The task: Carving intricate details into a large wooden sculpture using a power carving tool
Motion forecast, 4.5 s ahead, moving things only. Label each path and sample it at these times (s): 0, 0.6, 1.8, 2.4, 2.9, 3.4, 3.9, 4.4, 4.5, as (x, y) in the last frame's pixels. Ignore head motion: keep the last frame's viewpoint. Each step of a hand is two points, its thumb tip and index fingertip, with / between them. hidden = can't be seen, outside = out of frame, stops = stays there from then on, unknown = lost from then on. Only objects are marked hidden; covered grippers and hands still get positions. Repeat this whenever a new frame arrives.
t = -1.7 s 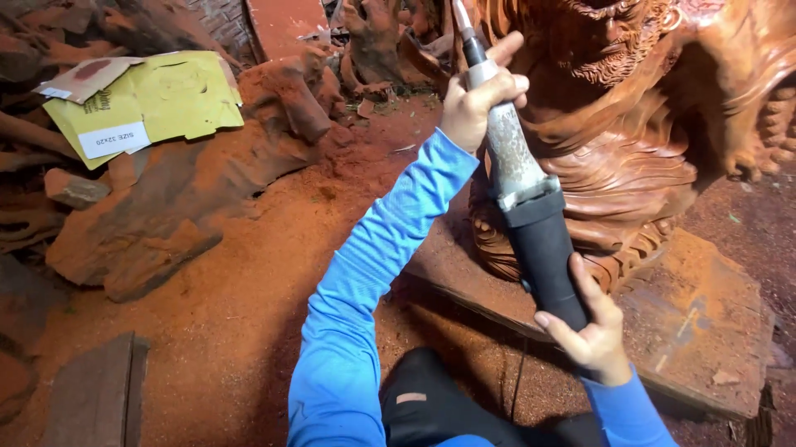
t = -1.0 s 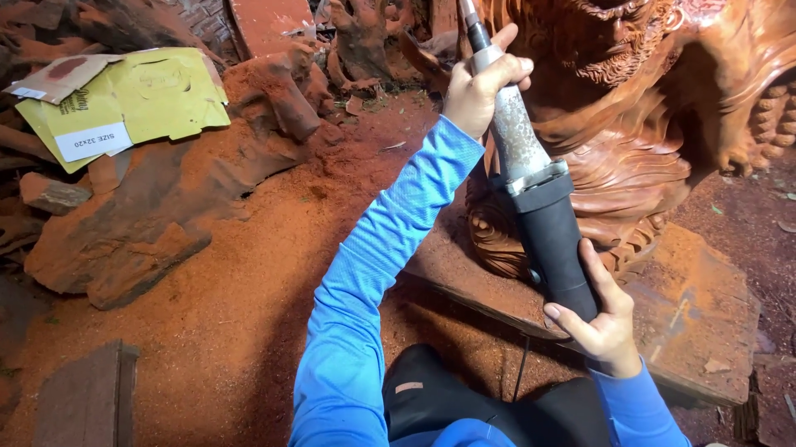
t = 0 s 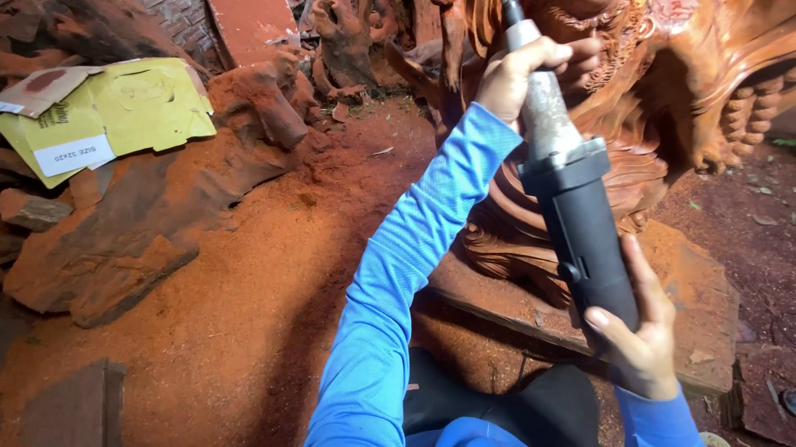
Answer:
black and silver power die grinder: (563, 164) (551, 149) (539, 160) (538, 164) (537, 160) (536, 163) (530, 172) (527, 164) (528, 166)
left hand: (565, 52)/(587, 48) (547, 37)/(561, 42) (533, 58)/(557, 47) (530, 64)/(526, 78) (526, 61)/(555, 49) (540, 50)/(554, 45) (528, 68)/(523, 80) (526, 61)/(520, 70) (526, 63)/(518, 72)
right hand: (592, 315)/(629, 241) (575, 286)/(615, 224) (553, 291)/(595, 235) (553, 294)/(594, 240) (555, 292)/(595, 237) (540, 301)/(589, 246) (532, 303)/(578, 253) stops

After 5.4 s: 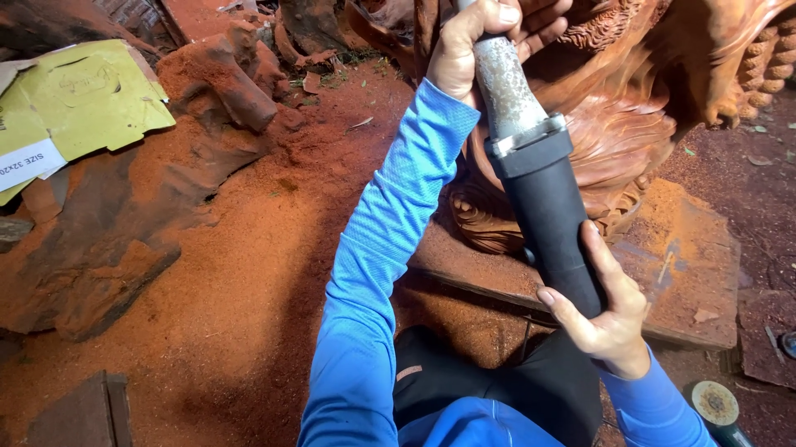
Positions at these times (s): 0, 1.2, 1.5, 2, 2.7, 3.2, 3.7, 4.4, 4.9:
black and silver power die grinder: (529, 144) (542, 157) (535, 146) (535, 143) (553, 136) (555, 137) (561, 202) (541, 158) (555, 158)
left hand: (513, 16)/(520, 8) (539, 15)/(552, 15) (522, 18)/(508, 37) (519, 13)/(496, 29) outside outside/(533, 8) (562, 56)/(588, 29) (508, 12)/outside (540, 8)/outside
right hand: (547, 290)/(594, 230) (545, 306)/(603, 249) (555, 308)/(609, 241) (551, 308)/(607, 243) (571, 297)/(627, 230) (575, 293)/(629, 225) (574, 334)/(626, 274) (576, 289)/(619, 227) (577, 290)/(625, 228)

